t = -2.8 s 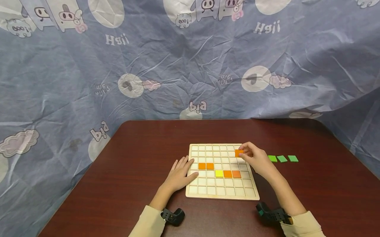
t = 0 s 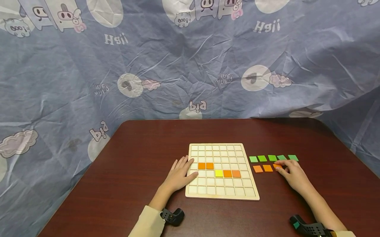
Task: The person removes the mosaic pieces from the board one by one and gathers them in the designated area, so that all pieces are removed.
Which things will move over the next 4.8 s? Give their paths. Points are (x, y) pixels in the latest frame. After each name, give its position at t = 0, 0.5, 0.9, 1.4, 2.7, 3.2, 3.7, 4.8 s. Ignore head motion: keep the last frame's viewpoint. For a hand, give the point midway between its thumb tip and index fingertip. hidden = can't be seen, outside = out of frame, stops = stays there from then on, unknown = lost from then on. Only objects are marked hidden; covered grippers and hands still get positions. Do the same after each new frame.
right hand: (280, 166) (279, 166) (282, 163) (285, 161) (234, 168) (216, 165) stops

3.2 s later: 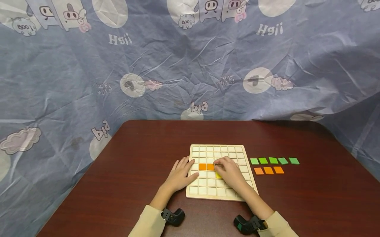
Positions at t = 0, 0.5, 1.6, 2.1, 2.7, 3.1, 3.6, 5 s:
orange square tile: (211, 167) (211, 167) (211, 167) (212, 167) (212, 167) (213, 162) (232, 156) (291, 168)
right hand: (218, 166) (216, 166) (217, 167) (216, 167) (216, 167) (217, 160) (236, 155) (294, 165)

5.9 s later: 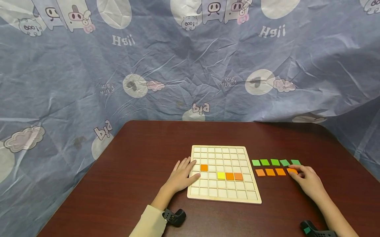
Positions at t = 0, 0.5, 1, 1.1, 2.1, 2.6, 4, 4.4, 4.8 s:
right hand: (294, 170) (294, 170) (294, 170) (294, 170) (294, 170) (293, 170) (206, 163) (205, 168) (205, 168)

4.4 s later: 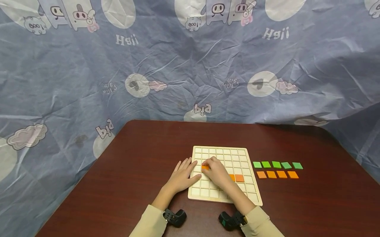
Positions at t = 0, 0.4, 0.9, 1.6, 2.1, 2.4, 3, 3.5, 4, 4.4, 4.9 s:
orange square tile: (205, 168) (205, 168) (219, 161) (289, 161) (307, 172) stops
right hand: (206, 169) (206, 168) (220, 162) (290, 158) (310, 169) (308, 170) (309, 171) (305, 162) (251, 169) (243, 177) (243, 177)

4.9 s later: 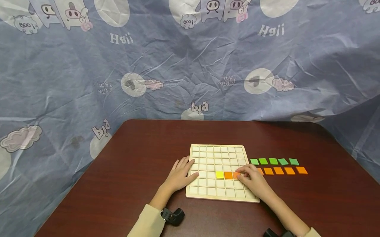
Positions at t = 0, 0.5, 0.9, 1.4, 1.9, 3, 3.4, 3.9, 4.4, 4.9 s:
salmon-orange square tile: (236, 175) (237, 175) (251, 170) (263, 179) stops
orange square tile: (228, 175) (228, 175) (228, 175) (228, 175) (228, 175) (228, 175) (228, 174) (228, 174) (228, 174) (250, 171)
right hand: (241, 175) (241, 175) (251, 169) (264, 177) (264, 178) (231, 171) (230, 174) (230, 175) (230, 174) (251, 170)

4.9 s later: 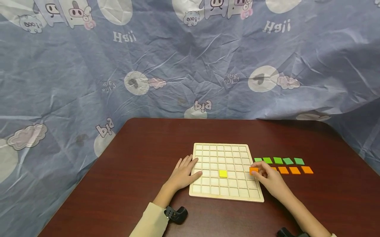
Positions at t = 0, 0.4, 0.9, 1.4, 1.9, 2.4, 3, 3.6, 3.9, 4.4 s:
orange square tile: (254, 170) (278, 173) (280, 180) stops
yellow square tile: (223, 174) (223, 174) (223, 174) (223, 174) (223, 174) (223, 174) (223, 174) (224, 174) (235, 167) (281, 170)
right hand: (255, 170) (278, 171) (280, 177) (282, 176) (264, 169) (232, 170) (227, 173) (228, 172) (240, 166) (284, 169)

